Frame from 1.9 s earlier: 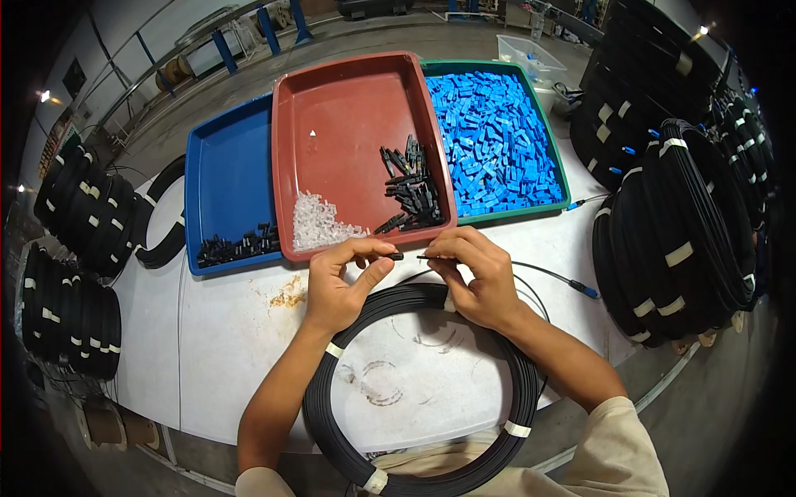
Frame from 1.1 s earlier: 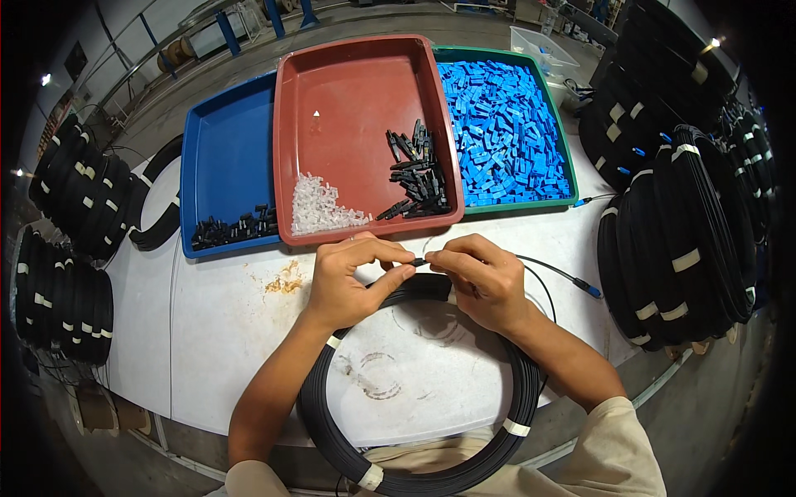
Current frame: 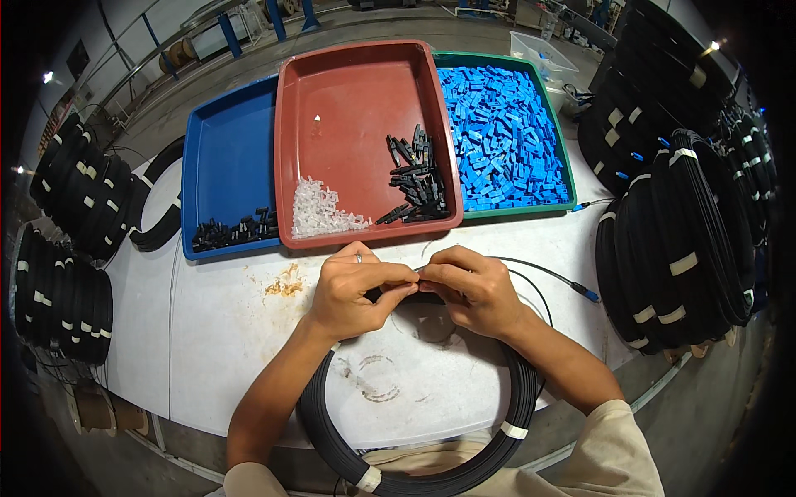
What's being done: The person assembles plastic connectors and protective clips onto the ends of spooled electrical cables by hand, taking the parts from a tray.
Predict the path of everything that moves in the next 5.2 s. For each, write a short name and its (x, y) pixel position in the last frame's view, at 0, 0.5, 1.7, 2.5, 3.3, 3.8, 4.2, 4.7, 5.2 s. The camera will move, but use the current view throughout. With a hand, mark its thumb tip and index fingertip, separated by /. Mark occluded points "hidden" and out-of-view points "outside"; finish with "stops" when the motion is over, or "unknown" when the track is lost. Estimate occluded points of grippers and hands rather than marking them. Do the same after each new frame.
black connector body: hidden hidden (416, 189) (410, 206) (400, 243) (399, 259) (405, 261) (390, 214) hidden
left hand: (411, 289)/(412, 280) (403, 245)/(401, 229) (419, 198)/(423, 184) (407, 223)/(414, 188) (399, 258)/(388, 225) (402, 269)/(388, 238) (405, 266)/(397, 234) (389, 218)/(394, 206) (412, 191)/(414, 170)
right hand: (433, 288)/(423, 276) (428, 288)/(425, 277) (426, 296)/(423, 286) (434, 285)/(419, 272) (443, 276)/(427, 261) (448, 262)/(443, 252) (441, 264)/(440, 258) (433, 284)/(431, 277) (430, 292)/(428, 282)

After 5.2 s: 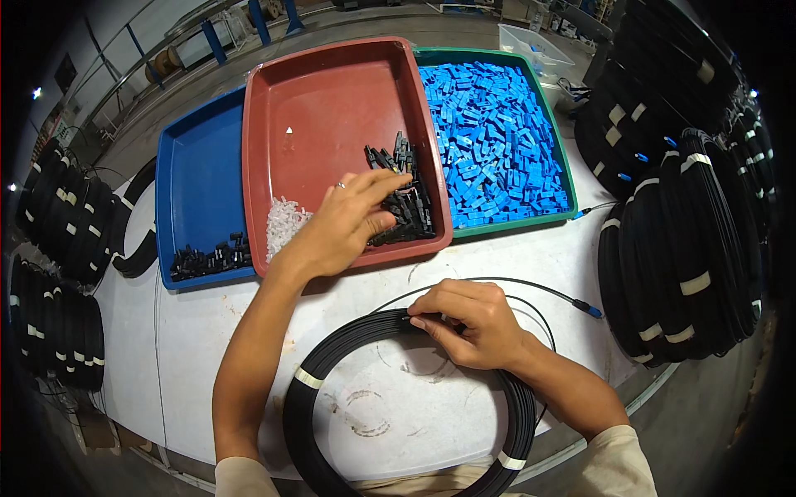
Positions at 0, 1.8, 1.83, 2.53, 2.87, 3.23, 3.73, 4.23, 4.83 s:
black connector body: hidden hidden hidden (348, 244) (381, 268) (387, 282) (385, 293) (386, 296) (391, 298)
left hand: (395, 210)/(397, 185) (393, 233)/(396, 222) (395, 234)/(397, 223) (347, 232)/(355, 216) (382, 279)/(381, 247) (387, 293)/(387, 264) (391, 299)/(384, 281) (398, 307)/(395, 283) (399, 310)/(397, 287)
right hand: (418, 323)/(416, 313) (426, 322)/(423, 314) (426, 322)/(424, 314) (422, 315)/(418, 310) (420, 310)/(417, 300) (437, 310)/(411, 298) (434, 291)/(430, 283) (427, 302)/(424, 292) (423, 309)/(424, 295)

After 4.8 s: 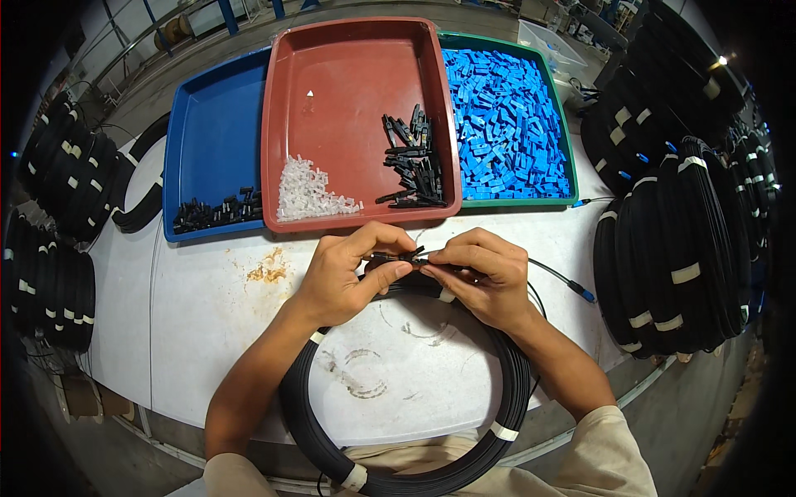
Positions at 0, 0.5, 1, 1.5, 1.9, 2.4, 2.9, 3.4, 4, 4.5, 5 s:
black connector body: (398, 257) (404, 268) (401, 270) (406, 280) (412, 291) (415, 286) (414, 283) (413, 295) (402, 274) stops
left hand: (406, 269)/(405, 247) (408, 275)/(408, 257) (403, 274)/(404, 266) (410, 281)/(411, 275) (415, 293)/(415, 287) (418, 291)/(418, 280) (413, 285)/(415, 277) (419, 299)/(420, 290) (413, 286)/(412, 269) (415, 291)/(413, 276) (412, 286)/(412, 267)
right hand: (428, 270)/(431, 256) (426, 276)/(426, 262) (423, 277)/(423, 266) (429, 278)/(426, 280) (428, 286)/(430, 297) (432, 280)/(430, 293) (429, 282)/(427, 291) (429, 292)/(433, 302) (451, 279)/(446, 259) (454, 295)/(439, 270) (435, 285)/(432, 269)

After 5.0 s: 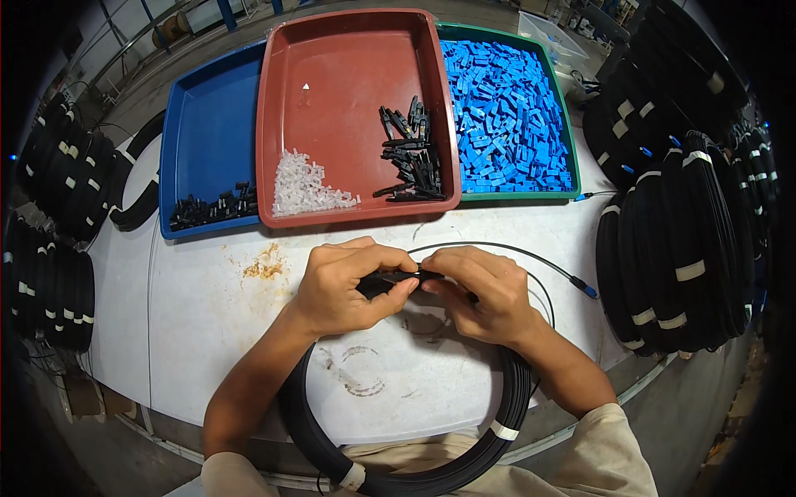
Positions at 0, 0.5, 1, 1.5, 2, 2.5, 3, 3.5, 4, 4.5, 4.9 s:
short black connector boot: (429, 275) (431, 273) (435, 283) (433, 271) (436, 277) (435, 274) (435, 277) (434, 272) (440, 263) hidden hidden
black connector body: (399, 275) (403, 273) (399, 289) (410, 271) (420, 278) (419, 274) (420, 277) (422, 272) (418, 263) (411, 272) (405, 271)
left hand: (409, 282)/(409, 262) (416, 285)/(416, 264) (419, 292)/(417, 278) (418, 285)/(413, 269) (420, 294)/(416, 293) (417, 288)/(414, 282) (415, 290)/(414, 279) (413, 281)/(411, 279) (410, 271)/(409, 252) (404, 282)/(395, 237) (396, 278)/(388, 240)
right hand: (433, 280)/(430, 264) (439, 280)/(438, 275) (429, 291)/(441, 283) (444, 283)/(444, 273) (448, 290)/(448, 281) (451, 277)/(449, 276) (445, 284)/(449, 274) (454, 282)/(450, 273) (457, 272)/(452, 260) (460, 287)/(422, 269) (448, 293)/(413, 271)

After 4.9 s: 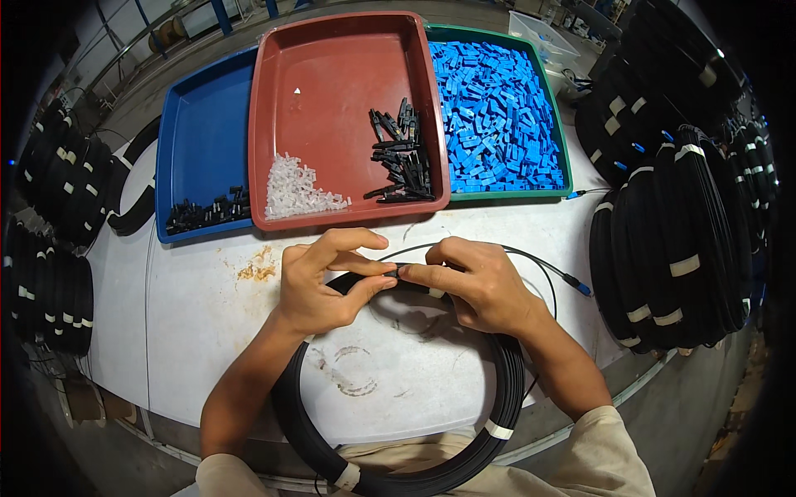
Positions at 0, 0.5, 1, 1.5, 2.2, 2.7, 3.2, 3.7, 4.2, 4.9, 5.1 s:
black connector body: (398, 272) (405, 276) (407, 281) (411, 278) (412, 279) (421, 250) (418, 253) (416, 258) (414, 266) (414, 274) (412, 281)
small translucent white cap: hidden hidden hidden hidden hidden (393, 245) (396, 254) (401, 257) (402, 264) (395, 285) (394, 294)
left hand: (389, 279)/(380, 241) (391, 272)/(389, 257) (321, 195)/(324, 188) (331, 195)/(333, 192) (333, 192)/(332, 186) (389, 248)/(387, 229) (387, 258)/(376, 238) (395, 263)/(387, 246) (394, 269)/(387, 260) (401, 299)/(395, 274) (402, 310)/(397, 281)
right hand: (441, 294)/(406, 272) (440, 291)/(418, 277) (438, 289)/(419, 277) (443, 289)/(423, 273) (441, 287)/(424, 273) (440, 260)/(435, 245) (437, 263)/(431, 250) (443, 270)/(430, 254) (442, 274)/(428, 261) (426, 273)/(425, 254) (423, 283)/(423, 267)

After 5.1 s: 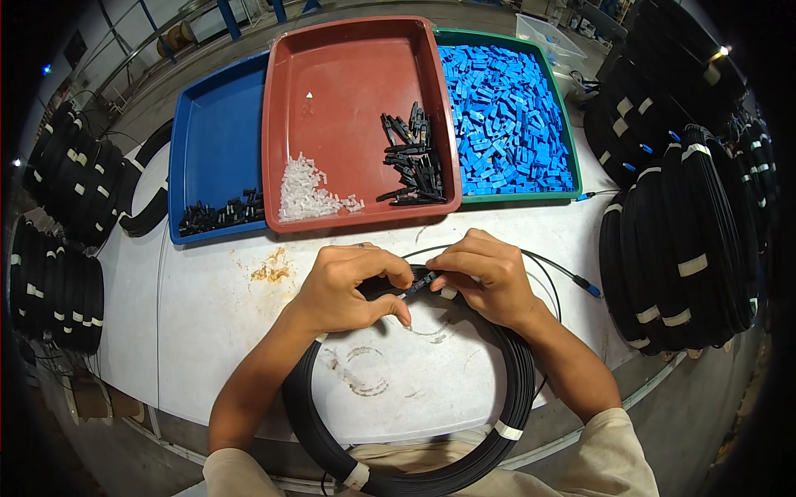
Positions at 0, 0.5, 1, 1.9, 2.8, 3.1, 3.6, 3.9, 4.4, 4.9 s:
coiled black cable with white tape: (409, 383) (409, 381) (409, 381) (408, 382) (423, 376) (428, 369) (427, 364) (428, 359) stops
black connector body: (422, 282) (425, 289) (424, 290) (426, 293) (398, 288) (398, 288) (392, 301) stops
left hand: (412, 310)/(407, 281) (414, 326)/(414, 297) (415, 322)/(413, 295) (416, 326)/(419, 291) (418, 317)/(400, 249) (485, 204)/(489, 184) (498, 161)/(516, 167) (493, 135)/(505, 139) (510, 162)/(504, 139) (497, 169)/(514, 166)
right hand: (432, 283)/(432, 267) (429, 296)/(432, 281) (430, 294)/(432, 281) (432, 297)/(436, 284) (420, 289)/(417, 274) (413, 294)/(414, 280) (417, 306)/(409, 290) stops

